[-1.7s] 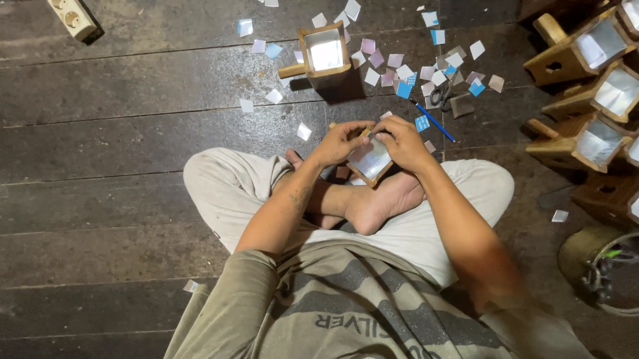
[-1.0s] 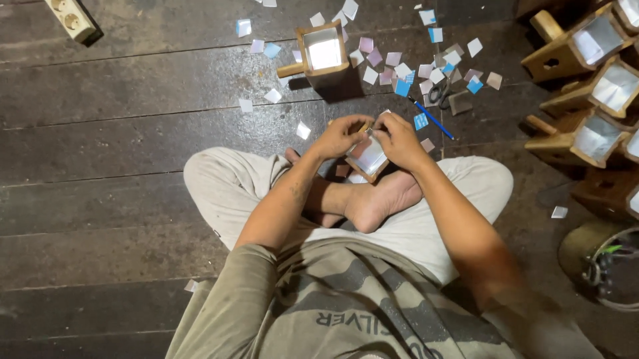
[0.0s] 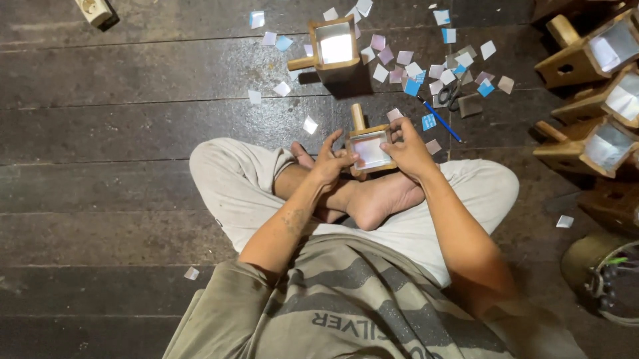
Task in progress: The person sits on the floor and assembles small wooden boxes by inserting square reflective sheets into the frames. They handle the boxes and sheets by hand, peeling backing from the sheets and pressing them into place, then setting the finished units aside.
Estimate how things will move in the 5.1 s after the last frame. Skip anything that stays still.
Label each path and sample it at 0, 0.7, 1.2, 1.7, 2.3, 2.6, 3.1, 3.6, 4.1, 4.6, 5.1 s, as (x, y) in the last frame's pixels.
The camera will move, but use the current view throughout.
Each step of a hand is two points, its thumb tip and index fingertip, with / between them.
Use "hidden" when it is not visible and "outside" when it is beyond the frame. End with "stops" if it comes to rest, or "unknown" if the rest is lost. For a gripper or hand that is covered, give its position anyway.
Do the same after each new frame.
wooden box with peg and silver lining: (371, 151) (368, 145) (361, 150) (364, 152) (364, 155) (364, 157) (362, 157) (366, 161) (364, 164) (364, 173) (363, 176)
left hand: (359, 155)/(340, 131) (375, 166)/(348, 129) (354, 160)/(342, 130) (356, 161)/(347, 130) (353, 159)/(348, 131) (348, 149)/(347, 128) (352, 138)/(350, 129) (361, 135)/(353, 134) (347, 165)/(353, 128) (348, 181)/(356, 125) (342, 179)/(351, 130)
right hand: (383, 146)/(391, 128) (373, 160)/(387, 122) (363, 161)/(376, 124) (361, 137)/(369, 135) (359, 138)/(365, 134) (359, 136)/(367, 136) (366, 137)/(367, 137) (367, 143)/(367, 139) (373, 148)/(374, 142) (376, 149)/(376, 149) (372, 153)/(377, 154)

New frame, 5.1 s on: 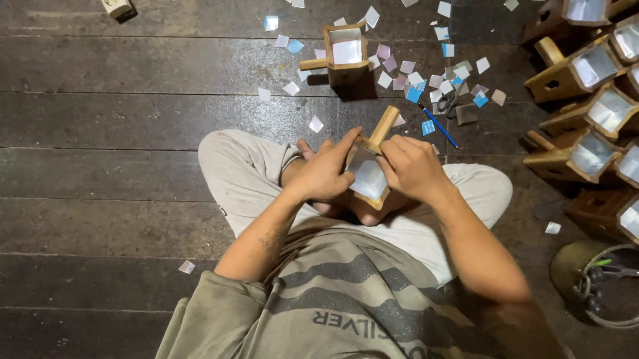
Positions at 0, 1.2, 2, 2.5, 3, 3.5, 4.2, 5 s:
wooden box with peg and silver lining: (368, 176) (373, 179) (378, 179) (373, 178) (384, 166) (572, 136) outside outside
left hand: (348, 178)/(358, 131) (352, 187)/(357, 140) (355, 190)/(358, 129) (359, 195)/(352, 131) (362, 177)/(356, 121) (402, 101)/(394, 67) (350, 71)/(357, 13) (336, 65)/(345, 14)
right hand: (379, 153)/(384, 154) (392, 164)/(392, 149) (402, 165)/(407, 145) (408, 151)/(404, 145) (385, 185)/(400, 135) (483, 169)/(559, 113) outside outside

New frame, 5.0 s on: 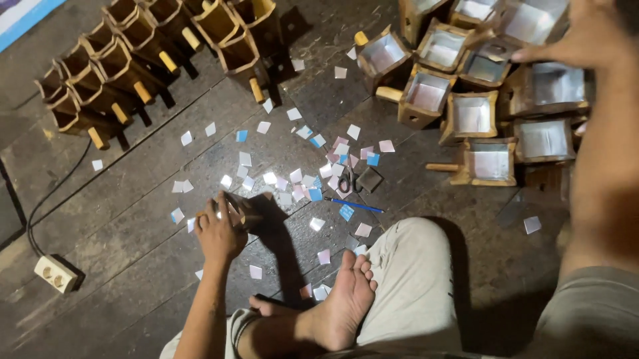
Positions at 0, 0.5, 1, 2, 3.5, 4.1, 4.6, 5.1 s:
wooden box with peg and silver lining: (529, 24) (523, 55) (523, 55) hidden hidden hidden hidden hidden
wooden box with peg: (238, 213) (239, 216) (295, 246) (248, 324) (257, 282) (251, 280) (232, 318) (217, 355)
folded reflective sheet with blue backing: (233, 211) (238, 204) (305, 221) (287, 261) (289, 222) (293, 227) (286, 228) (278, 233)
left hand: (239, 225)/(219, 193) (260, 213)/(227, 184) (310, 274)/(274, 208) (256, 290)/(236, 257) (261, 235)/(254, 223) (263, 238)/(260, 232) (260, 250)/(255, 229) (263, 245)/(256, 226)
right hand: (519, 60)/outside (458, 115)/(516, 68) (321, 238)/(324, 175) (314, 285)/(299, 219) (297, 209)/(296, 207) (295, 215)/(298, 204) (293, 217)/(289, 214) (283, 248)/(279, 229)

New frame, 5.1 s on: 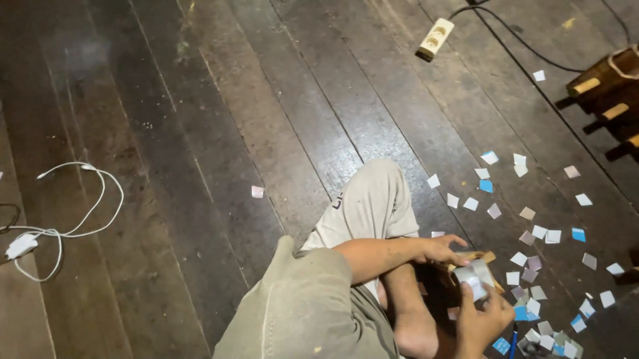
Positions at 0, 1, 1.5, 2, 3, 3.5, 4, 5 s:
wooden box with peg: (469, 278) (478, 276) (460, 327) stops
folded reflective sheet with blue backing: (473, 279) (553, 305) (570, 314) (615, 326) (570, 347) (588, 328) (605, 338) (588, 297)
left hand: (466, 266)/(464, 247) (478, 248)/(476, 236) (497, 250)/(490, 227) (581, 308)/outside (535, 299)/(597, 327) (560, 329)/(605, 319) (569, 327)/(622, 334) (582, 288)/(582, 287)
right hand: (465, 287)/(485, 285) (530, 322)/(538, 326) (534, 329)/(561, 332) outside/(588, 343) (553, 354)/outside (578, 339)/(608, 326) (582, 328)/(632, 324) (591, 307)/outside

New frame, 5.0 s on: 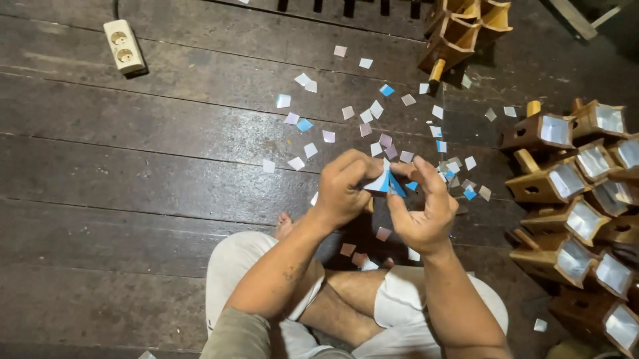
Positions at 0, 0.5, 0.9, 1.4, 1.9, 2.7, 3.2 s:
left hand: (381, 174)/(379, 176) (381, 180)/(380, 187) (375, 183)/(378, 188) (371, 188)/(376, 188) (370, 191)/(376, 187) stops
right hand: (393, 187)/(416, 158) (399, 184)/(410, 162) (396, 188)/(414, 158) (393, 190)/(403, 169) (396, 188)/(398, 181) (397, 194)/(404, 180) (391, 195)/(395, 189)

